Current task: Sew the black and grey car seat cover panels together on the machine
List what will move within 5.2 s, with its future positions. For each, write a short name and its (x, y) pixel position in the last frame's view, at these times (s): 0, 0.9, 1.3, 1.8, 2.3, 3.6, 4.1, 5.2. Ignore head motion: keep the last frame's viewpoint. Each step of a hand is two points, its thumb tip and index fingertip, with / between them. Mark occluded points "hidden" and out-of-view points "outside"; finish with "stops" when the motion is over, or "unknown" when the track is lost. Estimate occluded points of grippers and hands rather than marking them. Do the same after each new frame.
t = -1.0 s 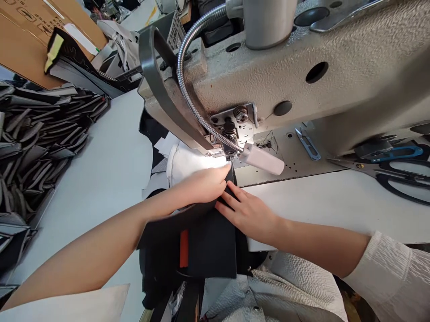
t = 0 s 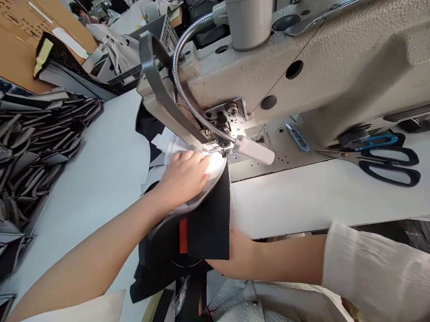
black and grey seat cover with orange stripe: (185, 201) (185, 191) (183, 185) (175, 173) (182, 177) (181, 175) (176, 171) (174, 164)
left hand: (209, 173)/(212, 164) (214, 173)/(220, 174) (212, 172)/(218, 176) (214, 163)/(216, 168) (206, 186)/(218, 173) (220, 177)/(227, 171) (217, 165)/(216, 175) (218, 178)/(229, 171)

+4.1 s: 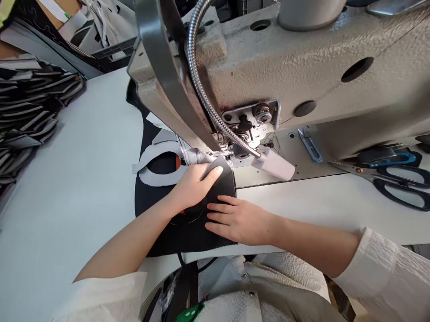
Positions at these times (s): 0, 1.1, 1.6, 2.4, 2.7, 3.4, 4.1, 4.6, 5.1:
black and grey seat cover with orange stripe: (173, 174) (171, 165) (166, 151) (159, 141) (156, 132) (155, 128) (157, 113) (96, 185) (39, 230)
left hand: (223, 171)/(219, 181) (221, 185)/(233, 177) (224, 178)/(231, 175) (224, 178)/(226, 176) (223, 166)/(225, 165) (211, 156)/(211, 161) (195, 133)/(193, 134) outside (165, 170)/(161, 165)
right hand: (221, 229)/(209, 225) (214, 228)/(203, 216) (212, 224)/(201, 220) (193, 237)/(187, 208) (193, 225)/(189, 198) (195, 222)/(185, 211) (202, 222)/(190, 226) (207, 231)/(199, 237) (203, 212)/(187, 211)

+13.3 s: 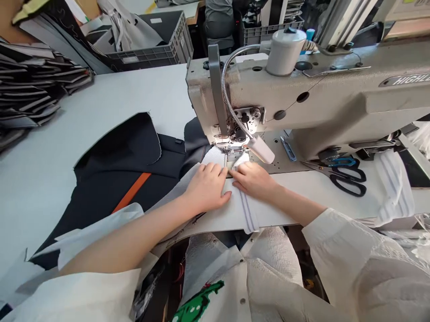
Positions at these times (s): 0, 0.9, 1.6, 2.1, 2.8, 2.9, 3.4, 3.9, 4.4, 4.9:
black and grey seat cover with orange stripe: (124, 192) (127, 184) (127, 187) (127, 186) (137, 192) (138, 195) (141, 204) (142, 199) (148, 191) (146, 192)
long white strip with purple lines: (247, 207) (235, 208) (233, 209) (236, 210) (241, 207) (240, 207) (243, 208) (238, 207) (242, 208) (242, 209)
left hand: (228, 191)/(224, 172) (214, 177)/(219, 160) (223, 182)/(223, 166) (224, 181)/(222, 168) (210, 205)/(217, 184) (215, 203)/(223, 184) (222, 200)/(227, 181) (222, 188)/(227, 175) (219, 177)/(227, 168) (220, 177)/(223, 177)
right hand: (234, 184)/(232, 175) (224, 186)/(226, 158) (237, 168)/(231, 165) (229, 166)/(224, 158) (237, 174)/(223, 170) (237, 175)/(224, 172) (234, 171)/(229, 168) (233, 167)/(228, 163) (234, 166)/(231, 164) (226, 166)/(226, 167)

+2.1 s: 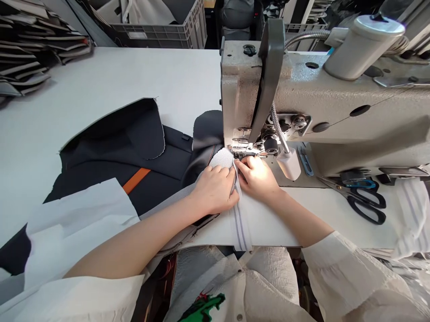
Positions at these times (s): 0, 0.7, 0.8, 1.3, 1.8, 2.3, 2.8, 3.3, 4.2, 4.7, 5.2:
black and grey seat cover with orange stripe: (124, 183) (136, 193) (136, 196) (139, 207) (141, 200) (148, 192) (146, 193) (141, 197) (147, 189) (157, 182) (177, 176)
long white strip with purple lines: (241, 219) (245, 215) (244, 214) (247, 217) (244, 215) (247, 217) (247, 219) (250, 218) (245, 204) (245, 200) (245, 196)
left hand: (234, 188)/(232, 172) (217, 215)/(227, 191) (223, 213)/(233, 191) (232, 210)/(237, 188) (233, 197)/(237, 181) (231, 183)/(239, 173) (231, 184)/(233, 183) (230, 184)/(234, 182) (233, 169)/(228, 172) (234, 168)/(232, 171) (205, 172)/(207, 158)
right hand: (241, 171)/(235, 161) (250, 182)/(234, 175) (249, 183)/(234, 177) (246, 177)/(239, 172) (246, 174)/(239, 167) (247, 172)/(243, 169) (239, 171)/(237, 172) (240, 169)/(240, 172) (242, 221)/(232, 207) unknown

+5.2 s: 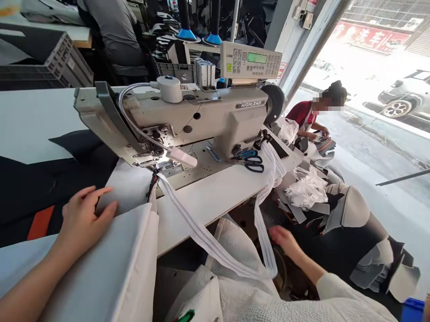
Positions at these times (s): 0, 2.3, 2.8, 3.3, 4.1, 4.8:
black and grey seat cover with orange stripe: (77, 219) (46, 261) (18, 267) (24, 268) (23, 260) (31, 253)
long white strip with purple lines: (225, 255) (225, 255) (225, 255) (199, 218) (200, 220) (202, 222)
left hand: (116, 201)/(118, 188) (24, 178)/(13, 172) (153, 223)/(158, 194) (145, 223)/(158, 192) (144, 222)/(156, 191) (153, 207)/(155, 182)
right hand: (273, 228)/(271, 235) (150, 203)/(147, 223) (139, 215)/(145, 226) (173, 187)/(158, 183) (166, 187)/(157, 179) (165, 179)/(164, 178)

